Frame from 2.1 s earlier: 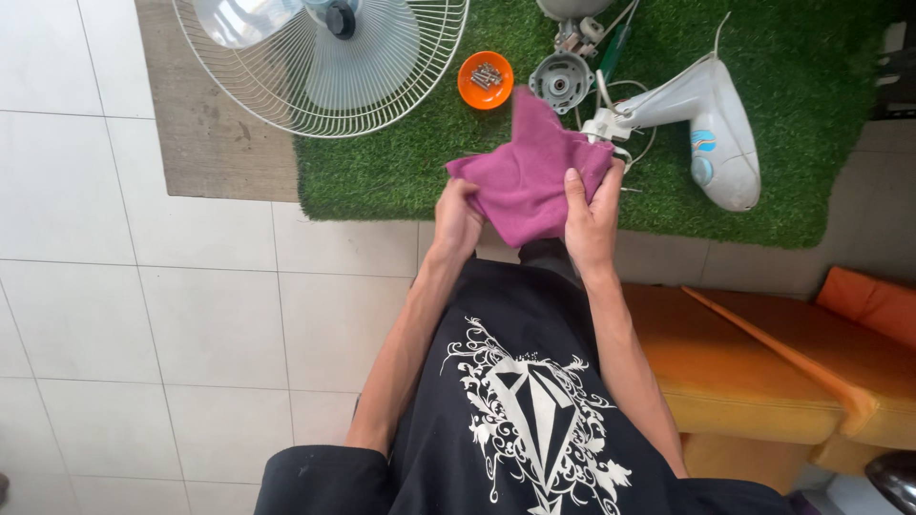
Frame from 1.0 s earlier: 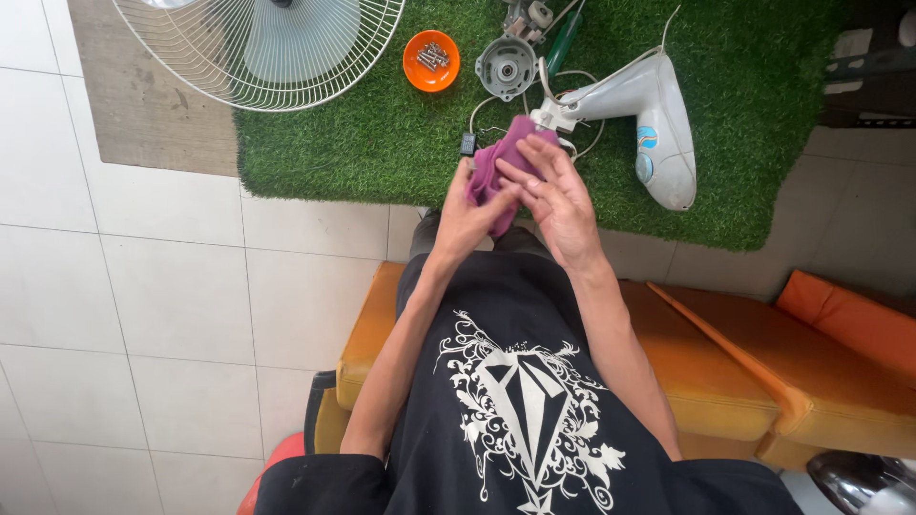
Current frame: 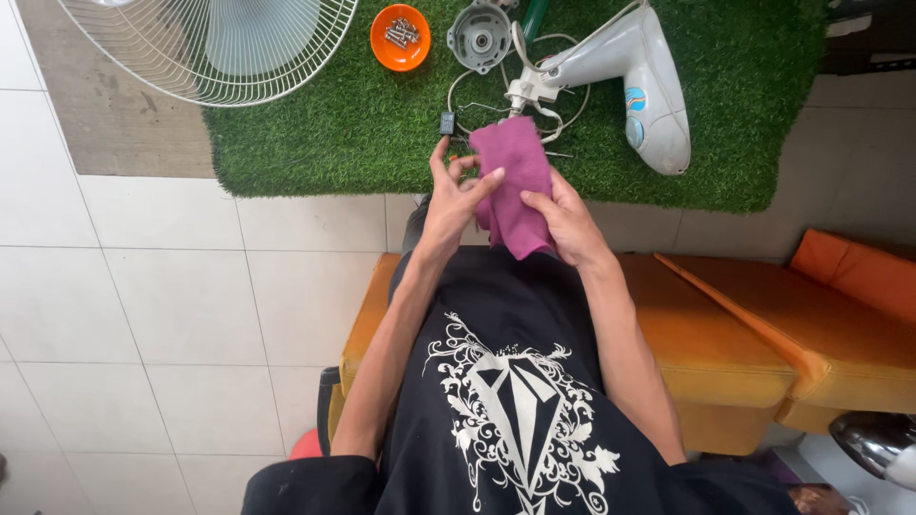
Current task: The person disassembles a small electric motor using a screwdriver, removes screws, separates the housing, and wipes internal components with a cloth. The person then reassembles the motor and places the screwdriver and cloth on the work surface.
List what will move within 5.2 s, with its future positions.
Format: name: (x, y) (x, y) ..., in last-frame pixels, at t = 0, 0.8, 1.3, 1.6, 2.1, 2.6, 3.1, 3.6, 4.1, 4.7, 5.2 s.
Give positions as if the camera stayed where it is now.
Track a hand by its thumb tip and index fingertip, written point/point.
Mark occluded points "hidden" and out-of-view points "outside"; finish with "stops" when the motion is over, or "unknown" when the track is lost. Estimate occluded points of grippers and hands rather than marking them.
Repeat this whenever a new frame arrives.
purple cloth: (512, 179) (539, 194) (549, 172) (545, 143) (536, 147) (528, 173) (532, 160) (540, 119) (539, 121) (534, 156) (548, 172)
left hand: (499, 175)/(458, 144) (510, 225)/(506, 191) (525, 207)/(518, 158) (517, 196)/(511, 122) (501, 190)/(510, 123) (494, 187)/(506, 120) (497, 189)/(507, 120) (499, 194)/(512, 122) (500, 191)/(503, 118) (506, 190)/(503, 121) (524, 183)/(510, 116)
right hand: (522, 196)/(518, 160) (544, 186)/(554, 166) (547, 175)/(556, 146) (539, 139)/(552, 119) (520, 148)/(539, 135) (515, 169)/(529, 158) (520, 153)/(537, 146) (528, 119)/(546, 113) (527, 122)/(544, 114) (524, 153)/(540, 144) (535, 163)/(553, 151)

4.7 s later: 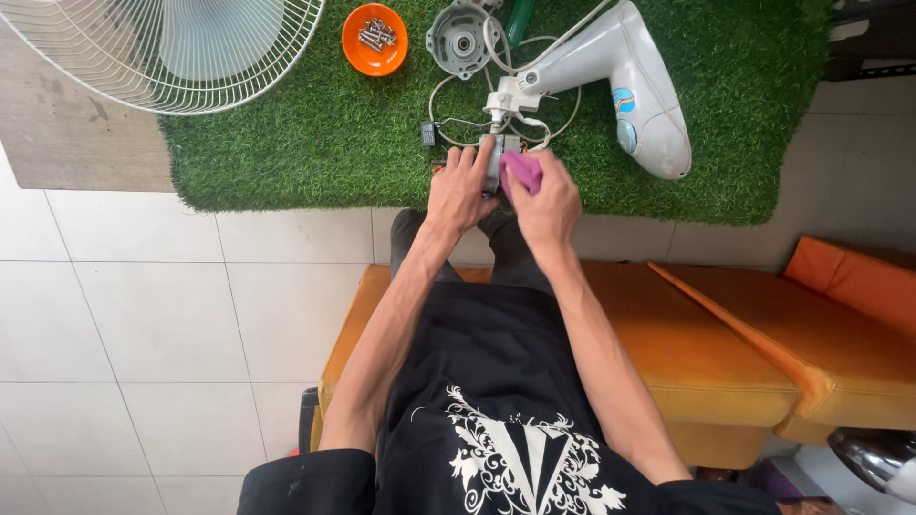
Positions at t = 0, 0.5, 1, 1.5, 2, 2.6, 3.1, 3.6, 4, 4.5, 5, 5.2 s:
purple cloth: (521, 172) (536, 190) (531, 159) (505, 152) (494, 145) (533, 165) (520, 163) (526, 170) (532, 131) (529, 165) (526, 140) (521, 176)
fan motor with attached white stand: (499, 159) (509, 161) (500, 141) (490, 133) (490, 132) (488, 144) (480, 143) (480, 152) (481, 157) (475, 162) (485, 165) (487, 164)
left hand: (494, 205)/(489, 135) (512, 199)/(495, 130) (508, 163)/(486, 120) (470, 129)/(471, 127) (464, 133)/(475, 141) (479, 131)/(477, 138) (464, 132)/(473, 142) (465, 145)/(473, 146) (476, 157)/(464, 154) (476, 159)/(477, 157) (492, 171)/(467, 153) (494, 172)/(465, 151)
right hand: (510, 169)/(527, 159) (522, 180)/(540, 168) (517, 161)/(539, 141) (495, 159)/(508, 135) (487, 157)/(501, 129) (522, 152)/(535, 148) (512, 154)/(523, 146) (512, 159)/(527, 151) (520, 130)/(531, 124) (517, 159)/(526, 146) (513, 143)/(524, 128) (507, 171)/(517, 156)

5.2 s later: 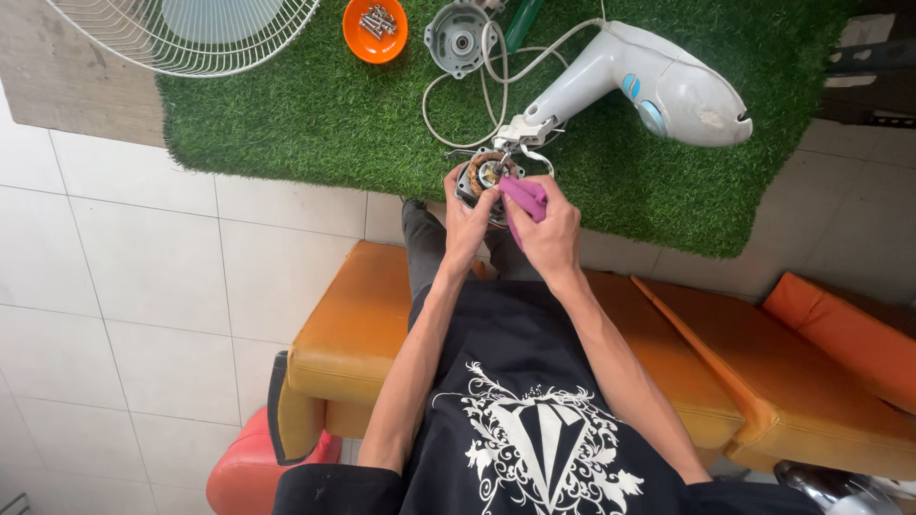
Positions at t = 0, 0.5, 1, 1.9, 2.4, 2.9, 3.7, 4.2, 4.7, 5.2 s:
purple cloth: (524, 197) (525, 156) (523, 144) (528, 177) (536, 189) (540, 195) (526, 217) (548, 209) (556, 181) (549, 172)
fan motor with attached white stand: (490, 177) (488, 177) (488, 182) (490, 180) (495, 178) (499, 181) (518, 192) (524, 201) stops
left hand: (496, 188)/(470, 162) (494, 187)/(469, 165) (496, 191)/(468, 166) (500, 188)/(467, 163) (499, 186)/(472, 163) (498, 185)/(472, 162) (515, 225)/(505, 170) (506, 231)/(508, 183) (496, 218)/(487, 175) (495, 201)/(485, 192)
right hand: (510, 191)/(522, 177) (512, 155)/(526, 145) (513, 139)/(526, 130) (515, 168)/(526, 157) (523, 180)/(534, 171) (530, 185)/(538, 177) (518, 213)/(534, 199) (537, 209)/(555, 198) (544, 186)/(561, 177) (536, 171)/(555, 163)

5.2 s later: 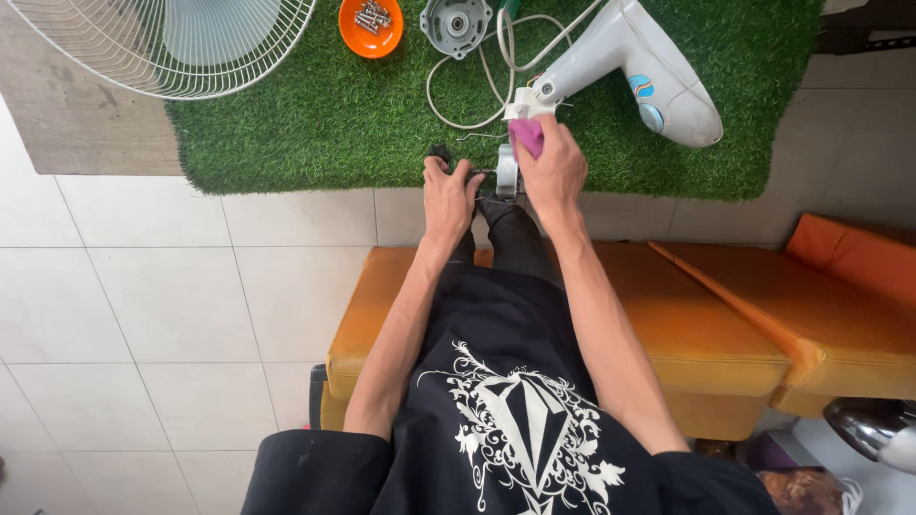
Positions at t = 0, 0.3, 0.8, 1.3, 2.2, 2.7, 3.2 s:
purple cloth: (527, 136) (555, 161) (564, 121) (549, 172) (554, 138) (543, 127) (539, 173)
fan motor with attached white stand: (510, 172) (517, 169) (535, 164) (537, 162) (517, 153) (512, 149) (509, 170)
left hand: (481, 176)/(470, 168) (496, 173)/(484, 172) (531, 164)/(518, 164) (527, 166)/(521, 161) (517, 162)/(510, 147) (515, 167)/(512, 146) (515, 188)/(507, 146)
right hand: (513, 137)/(531, 125) (540, 157)/(556, 145) (555, 120)/(572, 109) (537, 170)/(554, 156) (545, 136)/(562, 122) (529, 127)/(548, 117) (528, 170)/(545, 159)

